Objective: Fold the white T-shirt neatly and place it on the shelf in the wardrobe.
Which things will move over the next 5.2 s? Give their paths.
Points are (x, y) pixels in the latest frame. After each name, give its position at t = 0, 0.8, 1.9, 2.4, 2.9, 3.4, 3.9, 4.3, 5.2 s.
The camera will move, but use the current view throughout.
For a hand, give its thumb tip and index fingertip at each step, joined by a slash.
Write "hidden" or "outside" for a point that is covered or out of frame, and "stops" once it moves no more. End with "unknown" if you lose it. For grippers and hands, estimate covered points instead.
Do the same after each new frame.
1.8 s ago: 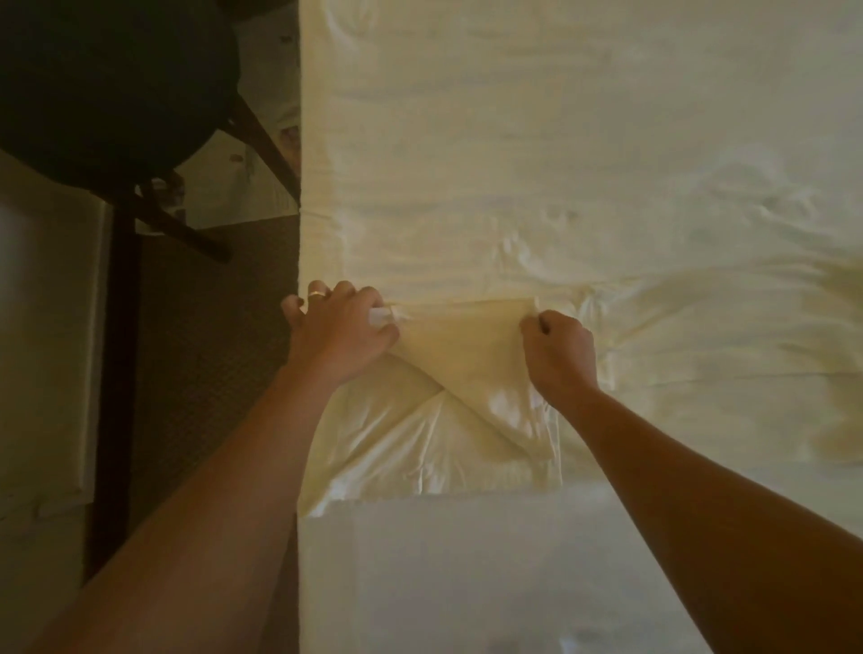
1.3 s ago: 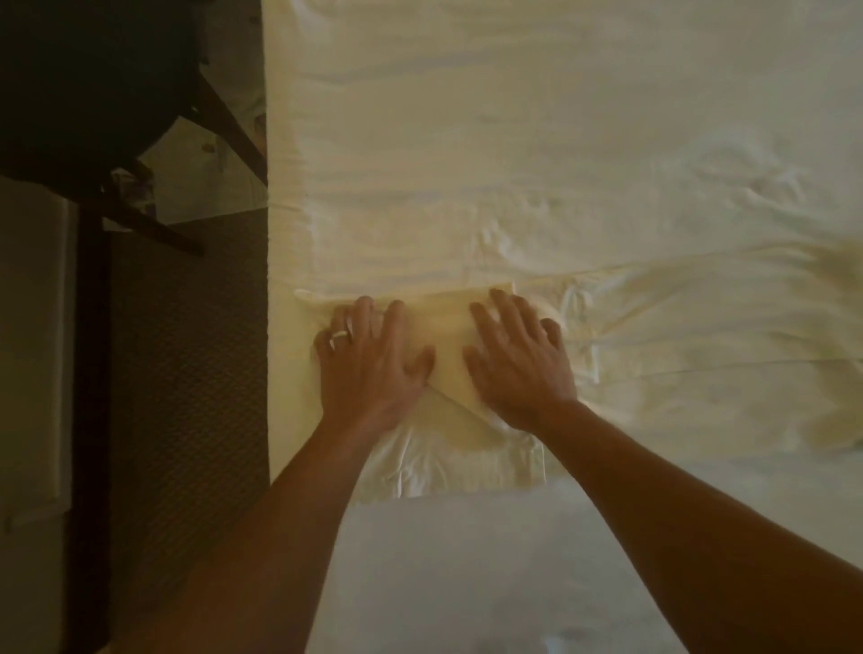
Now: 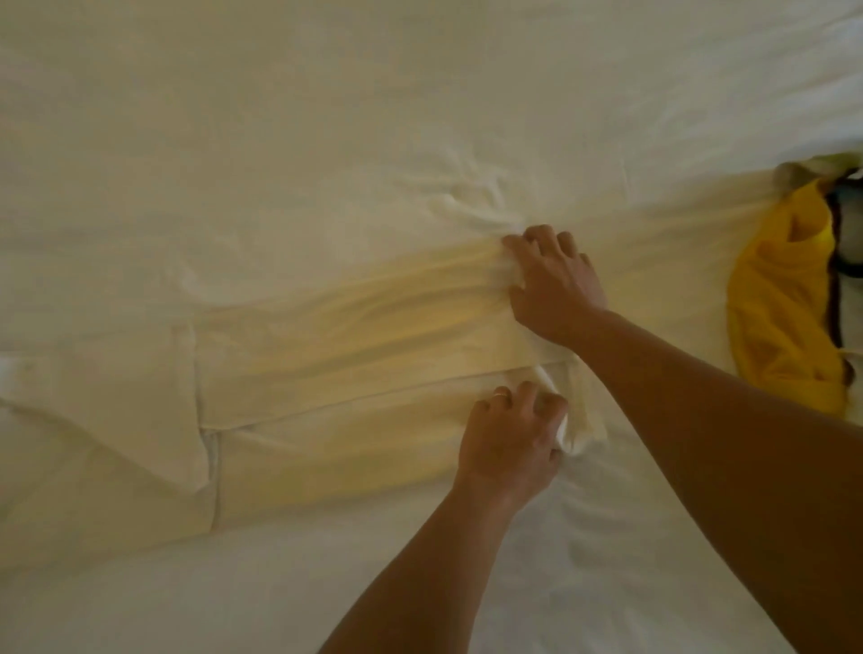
white T-shirt with blue football player print: (243, 411) (146, 449) (28, 464) (125, 436) (147, 431) outside (105, 503) (163, 518) (153, 534)
left hand: (546, 457)/(544, 419) (329, 490)/(319, 490) outside (49, 421)/(10, 384) (59, 373)/(48, 343) outside (40, 640)/(38, 616) outside/(107, 640) (121, 634)/(114, 625)
right hand: (521, 285)/(510, 242) (314, 289)/(336, 296) outside (161, 398)/(190, 339) (192, 358)/(196, 331) (15, 336)/(59, 334) (241, 530)/(233, 515) (254, 591)/(269, 546) (246, 556)/(272, 559)

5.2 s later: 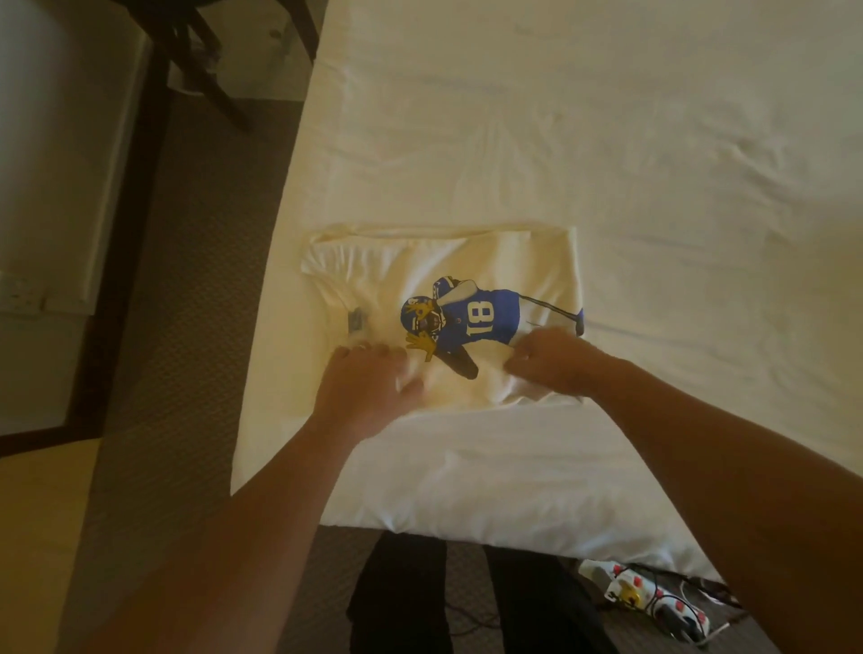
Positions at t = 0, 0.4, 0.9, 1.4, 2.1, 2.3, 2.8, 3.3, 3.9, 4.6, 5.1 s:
white T-shirt with blue football player print: (448, 320) (456, 322) (449, 301) hidden hidden hidden hidden hidden hidden hidden hidden
left hand: (422, 377)/(393, 376) (388, 299)/(330, 309) (375, 287)/(361, 291) unknown
right hand: (512, 361)/(523, 374) (544, 306)/(578, 288) (523, 257)/(539, 245) unknown

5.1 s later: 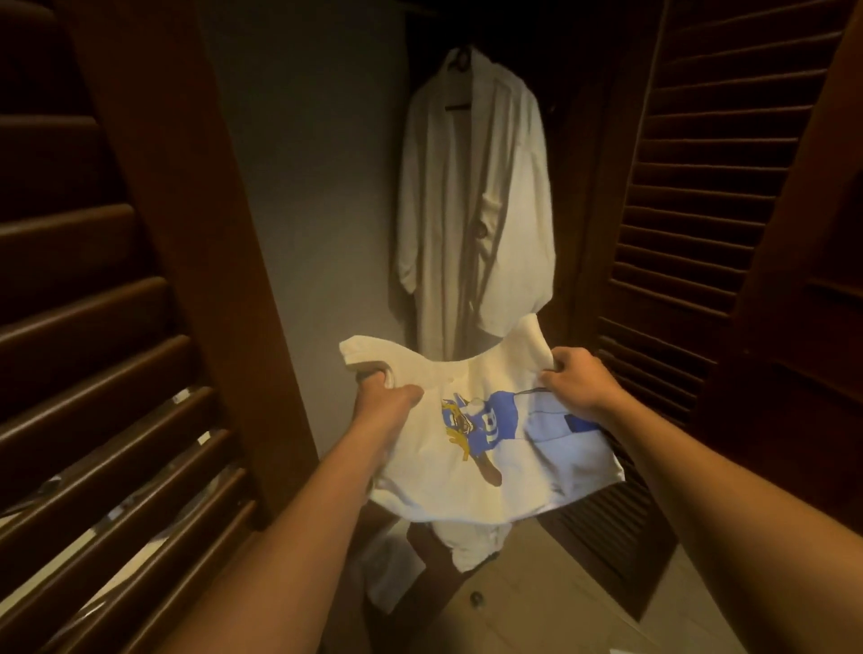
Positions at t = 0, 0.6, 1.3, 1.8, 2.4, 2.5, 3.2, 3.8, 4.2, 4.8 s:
white T-shirt with blue football player print: (479, 432) (451, 427) (401, 439) (390, 484) (398, 518) (398, 518) (369, 499) (357, 498) (355, 495) (360, 489)
left hand: (416, 393)/(408, 379) (401, 411)/(384, 407) (360, 441)/(329, 456) (354, 495)/(344, 493) (364, 529)/(353, 523) (363, 525)/(353, 519) (332, 500)/(308, 505) (355, 508)/(334, 506) (350, 511)/(326, 504) (361, 498)/(347, 491)
right hand: (542, 374)/(537, 369) (486, 381)/(486, 383) (420, 392)/(418, 394) (409, 441)/(405, 441) (416, 471)/(413, 469) (416, 469)/(412, 467) (390, 456)/(389, 454) (377, 486)/(375, 473) (374, 483)/(371, 469) (385, 479)/(381, 467)

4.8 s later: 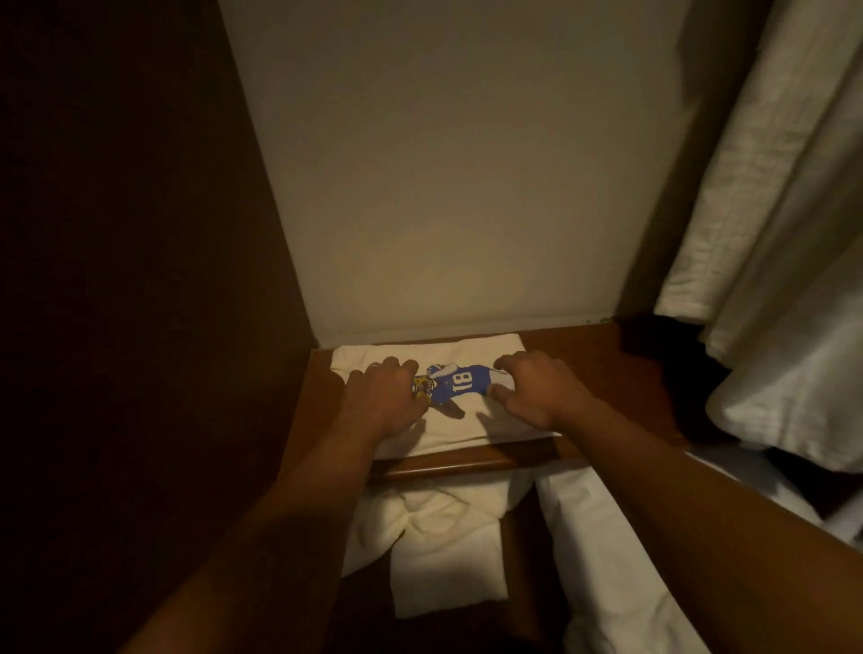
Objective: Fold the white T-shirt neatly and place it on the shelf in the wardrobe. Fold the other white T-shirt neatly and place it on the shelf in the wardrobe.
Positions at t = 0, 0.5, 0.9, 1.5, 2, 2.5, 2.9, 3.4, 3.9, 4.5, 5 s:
left hand: (426, 394)/(412, 368) (439, 360)/(420, 337) (410, 103)/(362, 142) unknown
right hand: (489, 386)/(497, 363) (516, 350)/(518, 331) (527, 90)/(522, 133) unknown

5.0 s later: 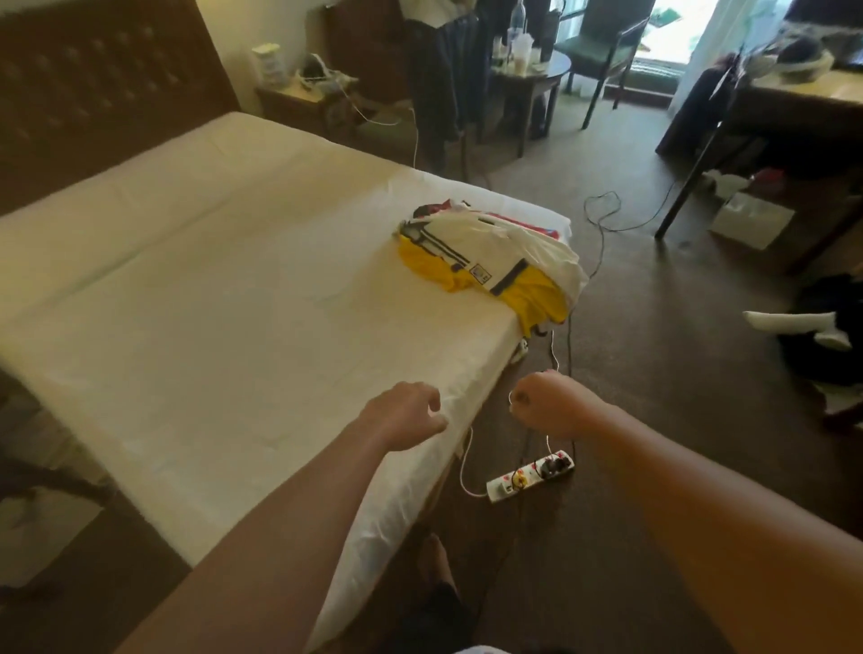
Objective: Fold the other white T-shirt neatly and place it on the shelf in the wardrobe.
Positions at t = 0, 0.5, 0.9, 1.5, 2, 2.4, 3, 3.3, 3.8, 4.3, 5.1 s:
white number 14 jersey with black trim: (492, 252) (492, 252) (492, 252) (497, 250) (494, 225) (418, 227) (299, 250) (293, 270) (296, 257) (275, 258) (279, 240)
left hand: (446, 418)/(437, 410) (424, 279)/(419, 278) (433, 232)/(427, 235) (438, 233)/(434, 238) (432, 217)/(426, 221) (386, 211)/(364, 193) (250, 193)/(237, 194) (252, 183)/(232, 190) (225, 177)/(228, 189) (198, 205)/(196, 208) (226, 126)/(230, 132)
right hand: (516, 405)/(526, 418) (466, 271)/(472, 277) (472, 224)/(475, 230) (475, 234)/(474, 226) (458, 209)/(453, 211) (382, 184)/(381, 189) (286, 207)/(284, 188) (307, 199)/(304, 193) (240, 145)/(233, 148) (252, 152)/(256, 157) (271, 219)/(253, 208)

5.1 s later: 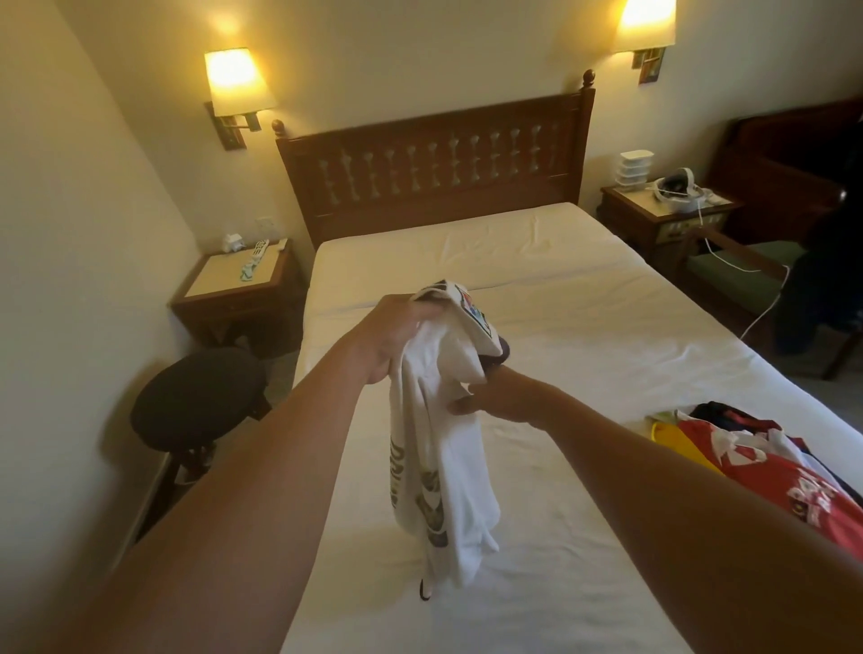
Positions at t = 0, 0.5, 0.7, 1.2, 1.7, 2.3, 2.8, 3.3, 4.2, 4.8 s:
white number 14 jersey with black trim: (442, 438) (438, 455) (463, 451) (488, 441) (493, 443) (574, 410) (566, 451) (451, 610) (467, 590) (467, 548)
left hand: (450, 311)/(455, 314) (381, 357)/(369, 367) (433, 365)/(428, 331) (472, 322)/(466, 325) (453, 369)/(418, 364) (488, 339)/(477, 348) (458, 353)/(446, 372) (345, 548)/(309, 558) (330, 482)/(308, 485) (390, 471)/(383, 484)
right hand: (450, 410)/(446, 382) (463, 331)/(466, 342) (448, 321)/(450, 333) (524, 417)/(531, 413) (593, 385)/(594, 387) (692, 392)/(681, 392) (649, 397)/(643, 380) (607, 508)/(603, 498) (558, 437)/(557, 435) (528, 466)/(528, 464)

